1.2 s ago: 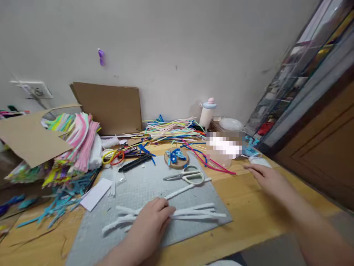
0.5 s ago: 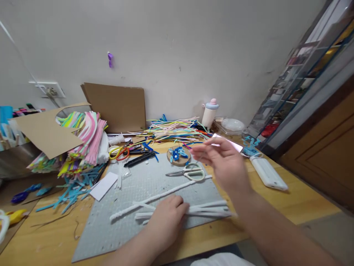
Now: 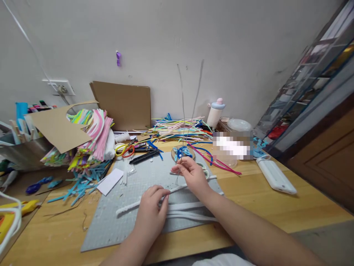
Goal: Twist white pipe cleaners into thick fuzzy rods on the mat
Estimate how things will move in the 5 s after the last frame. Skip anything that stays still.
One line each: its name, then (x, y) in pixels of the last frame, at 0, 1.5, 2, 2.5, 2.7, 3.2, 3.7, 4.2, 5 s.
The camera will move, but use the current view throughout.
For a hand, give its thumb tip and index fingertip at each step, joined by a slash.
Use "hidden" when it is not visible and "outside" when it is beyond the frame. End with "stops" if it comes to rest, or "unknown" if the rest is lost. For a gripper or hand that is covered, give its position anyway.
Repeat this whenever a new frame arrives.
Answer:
thin folded wire: (183, 122) (198, 207) (198, 211) (176, 208) (178, 209) (139, 231) (106, 208) (101, 198) (102, 202)
white-handled scissors: (202, 172) (202, 172) (202, 172) (202, 172) (202, 172) (202, 172) (191, 173) (193, 167) (174, 167)
right hand: (179, 165)/(178, 164) (246, 162)/(240, 159) (251, 169)/(245, 170) (229, 193)/(228, 194) (223, 193)/(222, 194) (196, 209)/(195, 213) (197, 174)/(194, 172) (192, 168)/(184, 159) (170, 168)/(171, 166)

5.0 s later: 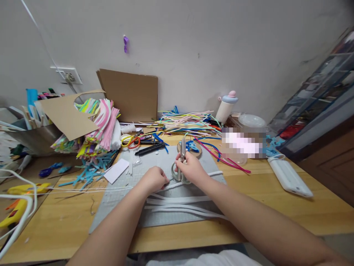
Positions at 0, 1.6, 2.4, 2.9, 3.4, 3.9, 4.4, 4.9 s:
thin folded wire: (108, 189) (114, 196) (113, 195) (114, 196) (114, 197) (115, 196) (114, 195) (116, 192)
white-handled scissors: (181, 160) (178, 163) (220, 148) (209, 146) (213, 149) stops
blue-handled awl: hidden (193, 165) (193, 165) (193, 165) (192, 150) stops
bunch of white pipe cleaners: (187, 206) (187, 206) (187, 206) (187, 206) (187, 206) (187, 206) (181, 206) (187, 193)
left hand: (167, 183)/(166, 185) (167, 182)/(166, 184) (166, 181)/(164, 182) (166, 181)/(164, 182) (166, 181)/(164, 182) (166, 181)/(164, 183) (166, 178)/(164, 181) (159, 169)/(156, 172)
right hand: (176, 161)/(177, 159) (174, 166)/(174, 163) (217, 146)/(213, 142) (205, 150)/(206, 147) (196, 154)/(195, 154) (192, 163)/(190, 161) (190, 222)/(175, 212) (193, 171)/(183, 169)

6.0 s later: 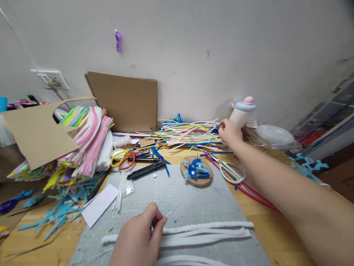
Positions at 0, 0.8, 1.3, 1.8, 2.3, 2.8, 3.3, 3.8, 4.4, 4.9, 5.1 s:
thin folded wire: (102, 253) (98, 257) outside outside outside outside outside outside outside outside outside
thick twisted white fuzzy rod: (180, 229) (180, 229) (181, 231) (183, 193) (181, 197) stops
bunch of white pipe cleaners: (196, 242) (196, 242) (187, 246) (189, 200) (202, 198) (190, 192) stops
white pipe cleaner: hidden hidden hidden hidden hidden (233, 216) (248, 227) (243, 220) (242, 219) (244, 220) (246, 215)
left hand: (161, 217)/(161, 226) (162, 219)/(162, 227) (161, 222)/(158, 229) (157, 213)/(153, 216) (157, 210)/(158, 204) (160, 214)/(161, 216) (170, 232)/(176, 230) (172, 234)/(178, 230) (177, 240)/(183, 236) (178, 244)/(179, 249) (176, 245)/(178, 255)
right hand: (220, 130)/(219, 128) (201, 126)/(199, 124) (208, 265)/(195, 235) (211, 206)/(207, 205) (173, 215)/(173, 212) (185, 210)/(177, 206) (195, 228)/(185, 226) (190, 230)/(184, 231) (190, 235)/(186, 238) (190, 239)/(187, 237) (197, 232)/(191, 234)

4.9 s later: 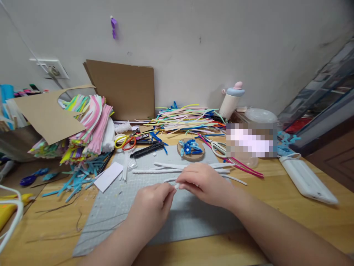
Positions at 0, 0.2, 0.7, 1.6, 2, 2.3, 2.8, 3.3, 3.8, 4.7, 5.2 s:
thin folded wire: (108, 224) (108, 223) (105, 226) outside outside outside (95, 259) (95, 260) (94, 245) (97, 249) (100, 238)
white pipe cleaner: (221, 169) (223, 165) (229, 166) (233, 168) (236, 181) (240, 183) (236, 184) (234, 183) (234, 178) (188, 206) (186, 208)
left hand: (173, 192)/(174, 197) (171, 190)/(173, 197) (170, 195)/(170, 203) (174, 208)/(174, 218) (182, 215)/(182, 226) (175, 205)/(177, 211) (182, 222)/(181, 229) (173, 200)/(170, 208) (171, 206)/(173, 210) (177, 216)/(180, 221) (180, 214)/(181, 221)
right hand: (181, 186)/(179, 187) (186, 180)/(182, 183) (190, 189)/(185, 192) (197, 206)/(192, 207) (193, 205)/(186, 208) (192, 209)/(189, 211) (192, 206)/(187, 209) (190, 206)/(191, 211) (193, 207)/(193, 211) (190, 202)/(186, 205) (194, 207)/(190, 209)

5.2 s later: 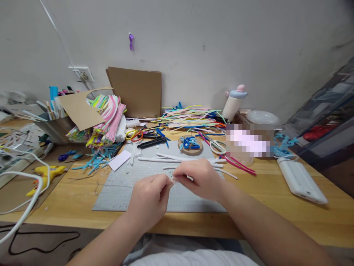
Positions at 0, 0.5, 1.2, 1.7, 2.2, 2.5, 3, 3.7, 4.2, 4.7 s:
thin folded wire: (113, 187) (110, 197) (114, 186) (111, 203) (115, 190) (111, 204) (110, 203) (112, 188) (113, 191) (115, 187)
white pipe cleaner: (173, 180) (169, 172) (172, 177) (170, 171) (177, 175) (171, 171) (172, 173) (171, 171) (173, 170) (181, 178)
left hand: (168, 184)/(169, 189) (163, 175)/(164, 178) (167, 182)/(171, 184) (163, 174)/(167, 173) (167, 180)/(170, 183) (163, 174)/(167, 175) (163, 176)/(165, 179) (161, 173)/(164, 178) (162, 173)/(164, 178) (169, 181)/(171, 188)
right hand: (178, 178)/(175, 180) (177, 184)/(175, 186) (179, 175)/(176, 177) (176, 183)/(176, 187) (175, 176)/(173, 179) (177, 183)/(174, 186) (177, 185)/(177, 187) (178, 185)/(174, 187) (174, 182)/(175, 184) (176, 175)/(175, 176)

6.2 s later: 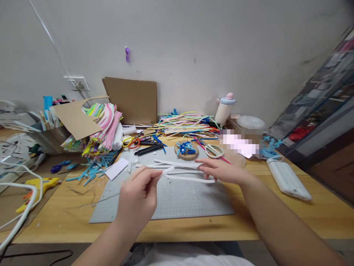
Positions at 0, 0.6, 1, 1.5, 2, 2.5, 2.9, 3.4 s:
thin folded wire: (105, 199) (164, 184) (189, 178) (203, 187) (221, 199) (233, 205) (235, 206) (223, 197)
white pipe cleaner: (187, 178) (241, 115) (157, 59) (162, 130) (156, 164) (165, 166) (161, 168) (153, 173)
left hand: (157, 177)/(163, 177) (192, 114)/(193, 115) (158, 91)/(157, 88) (173, 155)/(169, 156) (176, 179)/(172, 183) (174, 191)/(177, 194) (174, 189)/(176, 192) (167, 190)/(169, 193)
right hand: (200, 168)/(194, 161) (187, 148)/(176, 143) (167, 124)/(161, 122) (184, 167)/(177, 165) (187, 191)/(176, 192) (181, 194)/(173, 198) (180, 191)/(171, 195) (192, 192)/(190, 196)

